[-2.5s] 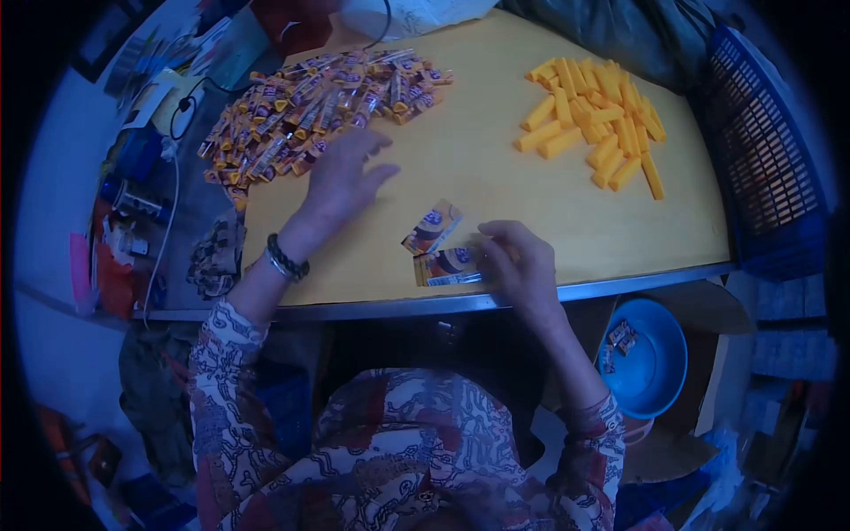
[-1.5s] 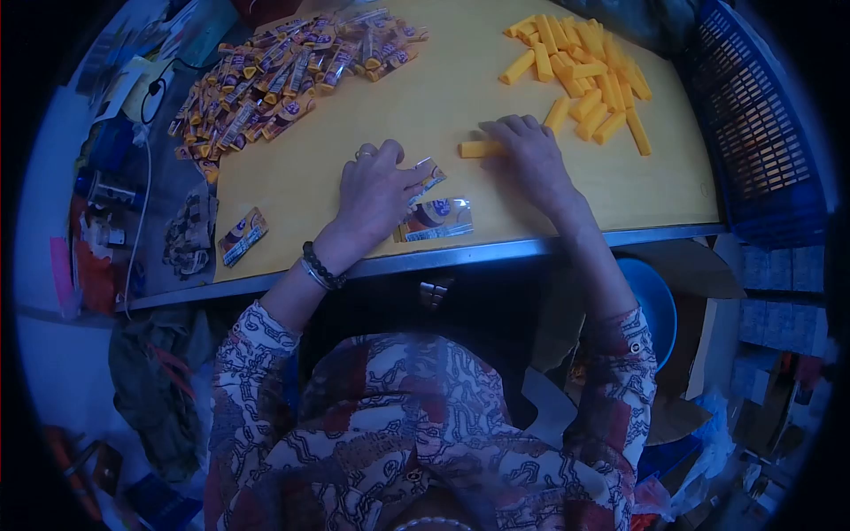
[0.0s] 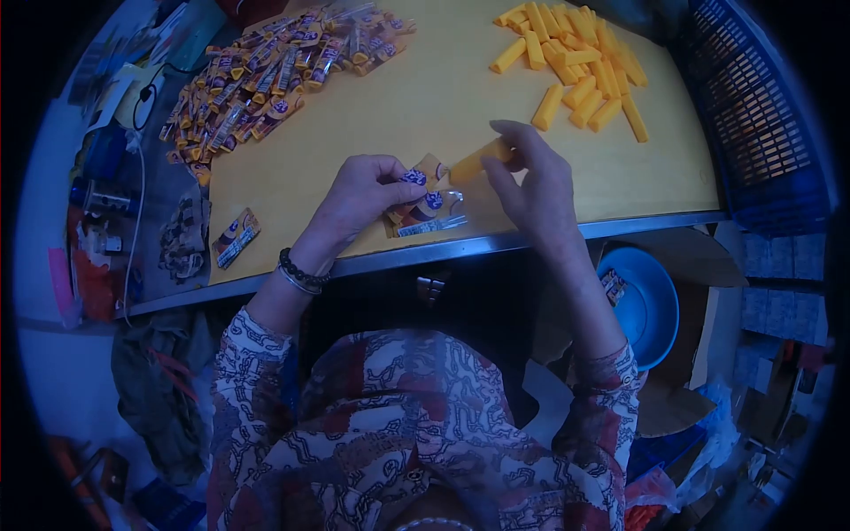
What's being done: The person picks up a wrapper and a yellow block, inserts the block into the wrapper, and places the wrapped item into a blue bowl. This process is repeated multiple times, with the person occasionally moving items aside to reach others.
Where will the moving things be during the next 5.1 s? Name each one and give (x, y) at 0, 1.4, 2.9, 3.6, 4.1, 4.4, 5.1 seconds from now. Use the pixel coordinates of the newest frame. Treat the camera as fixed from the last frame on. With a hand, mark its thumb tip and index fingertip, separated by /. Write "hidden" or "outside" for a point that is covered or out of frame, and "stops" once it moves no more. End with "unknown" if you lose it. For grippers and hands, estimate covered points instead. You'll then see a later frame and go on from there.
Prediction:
printed wrapper sleeve: (420, 177) (455, 188) hidden hidden hidden hidden hidden
yellow block: (481, 161) (470, 182) hidden hidden hidden hidden hidden
printed wrapper sleeve: (428, 212) hidden (438, 210) (435, 193) (429, 177) (434, 179) (463, 186)
yellow block: (547, 106) (547, 106) (548, 99) (509, 137) (508, 155) (497, 179) (477, 180)
left hand: (421, 187)/(415, 191) (453, 191)/(463, 178) (436, 215)/(426, 193) (441, 193)/(430, 198) (439, 189)/(430, 183) (446, 188)/(438, 181) (469, 191)/(475, 175)
right hand: (489, 160)/(488, 138) (476, 196)/(483, 178) (536, 115)/(564, 101) (504, 146)/(510, 124) (521, 166)/(536, 145) (523, 195)/(534, 174) (485, 197)/(493, 175)

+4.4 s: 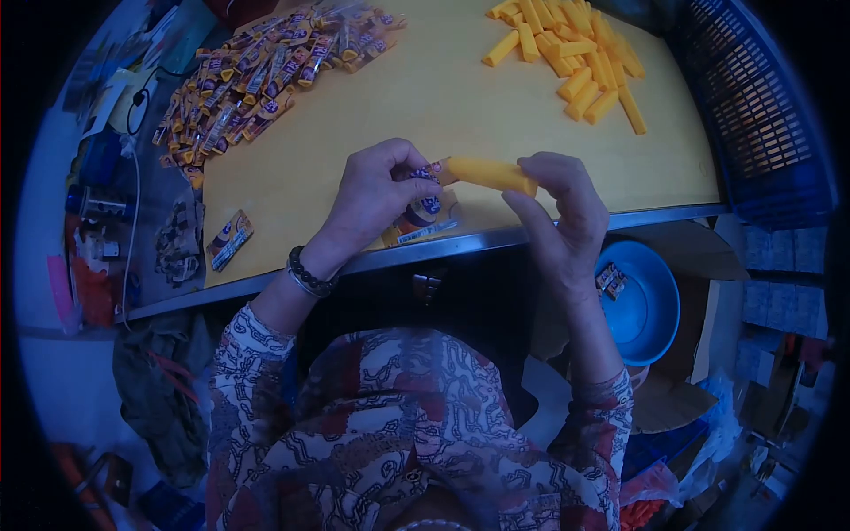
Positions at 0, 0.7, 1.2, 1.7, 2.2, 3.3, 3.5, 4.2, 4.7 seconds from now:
printed wrapper sleeve: (425, 175) (454, 182) (448, 184) (405, 164) (300, 60) hidden hidden hidden hidden
yellow block: (489, 174) (469, 176) (461, 179) (411, 159) (298, 59) hidden hidden hidden hidden
pile of yellow blocks: (571, 53) (571, 53) (571, 53) (571, 53) (571, 53) (571, 53) (571, 53) (562, 55) (554, 65)
yellow block: (501, 48) (501, 48) (501, 48) (501, 48) (501, 48) (501, 48) (501, 48) (501, 48) (484, 50)
left hand: (437, 185)/(429, 178) (460, 188)/(466, 171) (456, 194)/(466, 175) (409, 161)/(414, 146) (301, 76)/(292, 52) (177, 243)/(169, 242) (186, 215)/(169, 199) outside (562, 10)/(555, 6)
right hand: (515, 191)/(526, 168) (476, 194)/(485, 171) (473, 195)/(477, 176) (495, 181)/(495, 163) (477, 195)/(477, 187) (602, 91)/(603, 90) (634, 77)/(635, 78) (611, 14)/(610, 16) (580, 17)/(577, 16)

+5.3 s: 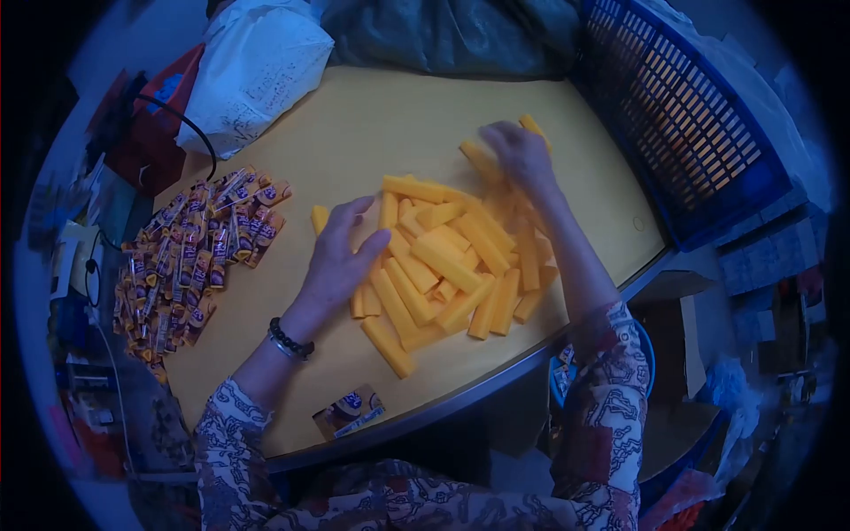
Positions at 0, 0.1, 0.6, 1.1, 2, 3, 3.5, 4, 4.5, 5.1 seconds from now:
yellow block: (323, 220) (322, 228) (367, 231) (341, 258) stops
printed wrapper sleeve: (348, 413) (348, 413) (348, 413) (348, 413) (353, 404) (335, 413) (353, 419) (356, 421) (345, 415) (288, 369)
yellow block: (533, 129) (531, 127) (468, 169) (411, 254) (385, 397) (375, 428) (365, 421) (366, 412) (356, 406) (298, 365)
left hand: (383, 235)/(371, 205) (334, 252)/(319, 224) (362, 258)/(367, 228) (332, 388)/(318, 371) (339, 402)/(337, 389) (342, 419)/(336, 410) (356, 425)/(359, 399) (358, 425)/(363, 398) (347, 420)/(354, 392) (294, 377)/(289, 354)
right hand: (481, 139)/(486, 133) (525, 130)/(540, 115) (484, 178)/(476, 163) (435, 262)/(431, 240) (389, 408)/(379, 385) (408, 435)/(397, 422) (376, 432)/(378, 411) (375, 426)/(376, 414) (370, 420)/(370, 403) (368, 408)/(360, 385)

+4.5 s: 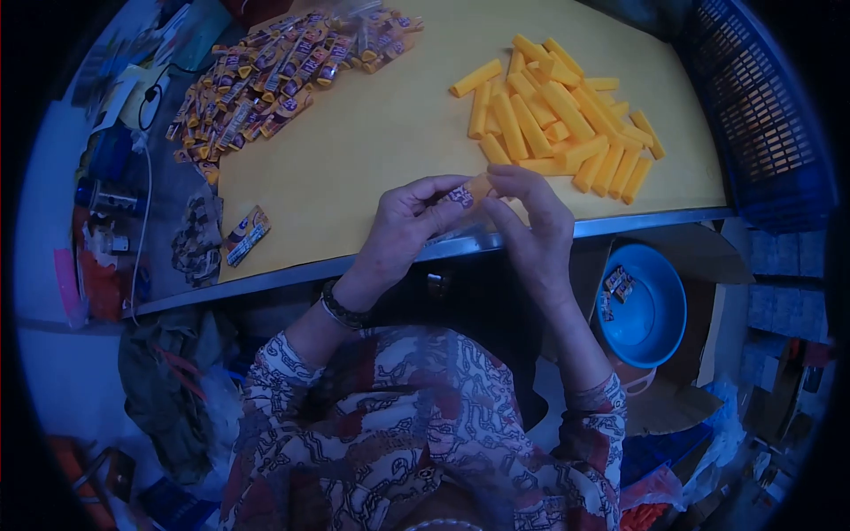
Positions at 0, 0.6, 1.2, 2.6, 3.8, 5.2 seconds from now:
printed wrapper sleeve: (461, 195) (396, 150) hidden hidden hidden hidden
yellow block: (477, 187) (411, 148) hidden hidden hidden hidden
printed wrapper sleeve: hidden (432, 220) (452, 210) (441, 180) (464, 192) hidden
yellow block: (542, 166) (542, 166) (531, 166) (516, 169) (484, 186) hidden
left hand: (461, 201)/(471, 180) (404, 157)/(401, 139) (446, 217)/(435, 196) (437, 193)/(433, 189) (472, 198)/(481, 178) (446, 217)/(437, 193)
right hand: (489, 203)/(498, 181) (483, 198)/(482, 173) (504, 174)/(517, 159) (520, 186)/(540, 163) (495, 199)/(509, 176) (554, 148)/(563, 128)

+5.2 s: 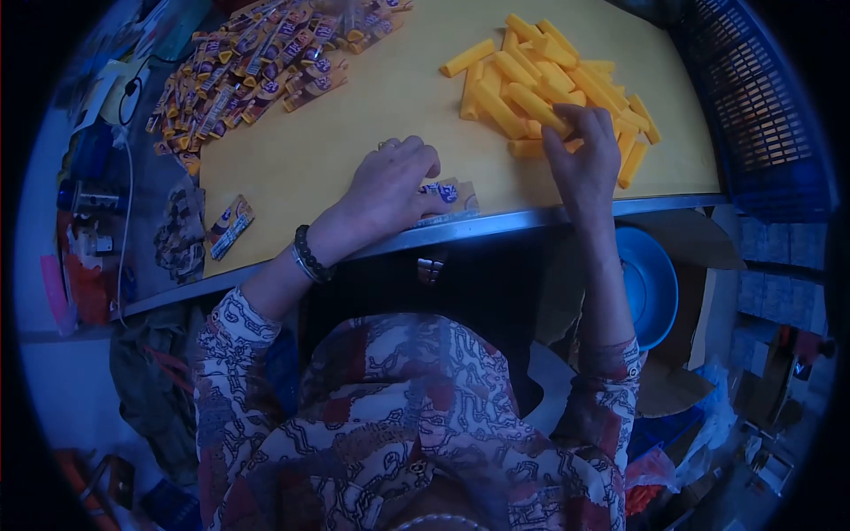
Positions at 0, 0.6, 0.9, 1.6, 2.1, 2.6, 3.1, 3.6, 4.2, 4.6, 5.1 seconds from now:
printed wrapper sleeve: (445, 196) (450, 188) (446, 179) (438, 165) (456, 179) (462, 175) (459, 175) (460, 168) (330, 7) hidden hidden
yellow block: (538, 109) (508, 172) (497, 164) (516, 165) (510, 178) (489, 169) (483, 169) (475, 161) (329, 7) hidden hidden
left hand: (437, 201)/(428, 176) (442, 183)/(436, 182) (439, 180)/(431, 182) (437, 176)/(427, 170) (463, 192)/(465, 174) (467, 182)/(473, 162) (468, 181)/(475, 164) (462, 173)/(470, 160) (346, 9)/outside (427, 182)/(417, 158) (437, 201)/(428, 194)
right hand: (550, 131)/(560, 110) (511, 179)/(518, 149) (487, 180)/(494, 143) (523, 186)/(555, 169) (520, 172)/(537, 162) (490, 185)/(509, 160) (492, 183)/(501, 167) (486, 174)/(492, 160) (476, 180)/(479, 160) (534, 148)/(543, 129) (506, 132)/(519, 112)

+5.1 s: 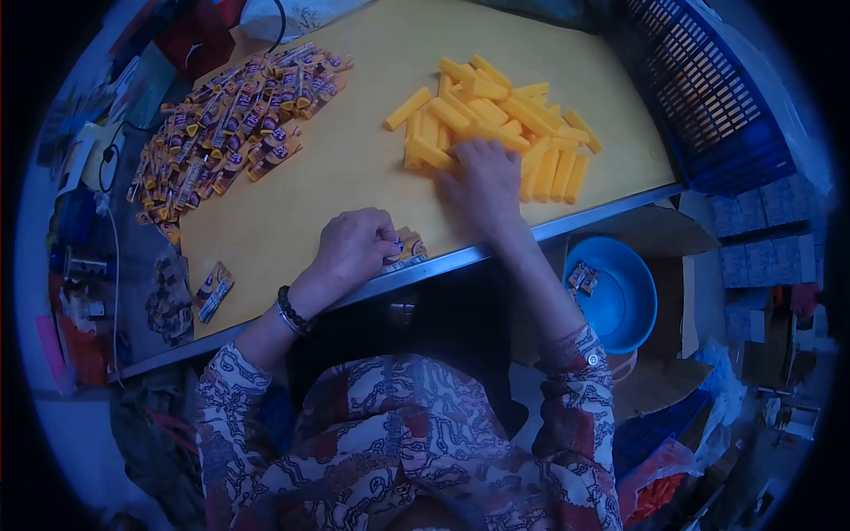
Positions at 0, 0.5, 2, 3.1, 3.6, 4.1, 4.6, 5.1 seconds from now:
printed wrapper sleeve: (404, 246) (369, 211) (394, 212) (414, 221) (418, 225) (423, 226) (408, 215) hidden
yellow block: (433, 155) (485, 197) (454, 204) (459, 218) (448, 219) (439, 220) (417, 209) hidden
left hand: (393, 250)/(384, 244) (378, 210)/(377, 205) (400, 228)/(393, 227) (419, 235)/(423, 208) (430, 238)/(437, 211) (430, 236)/(438, 215) (408, 223)/(415, 200) (268, 85)/(254, 60)
right hand: (448, 175)/(456, 154) (478, 205)/(490, 180) (461, 222)/(470, 194) (465, 215)/(483, 213) (454, 233)/(465, 206) (445, 234)/(454, 222) (428, 217)/(430, 198) (415, 227)/(415, 204)

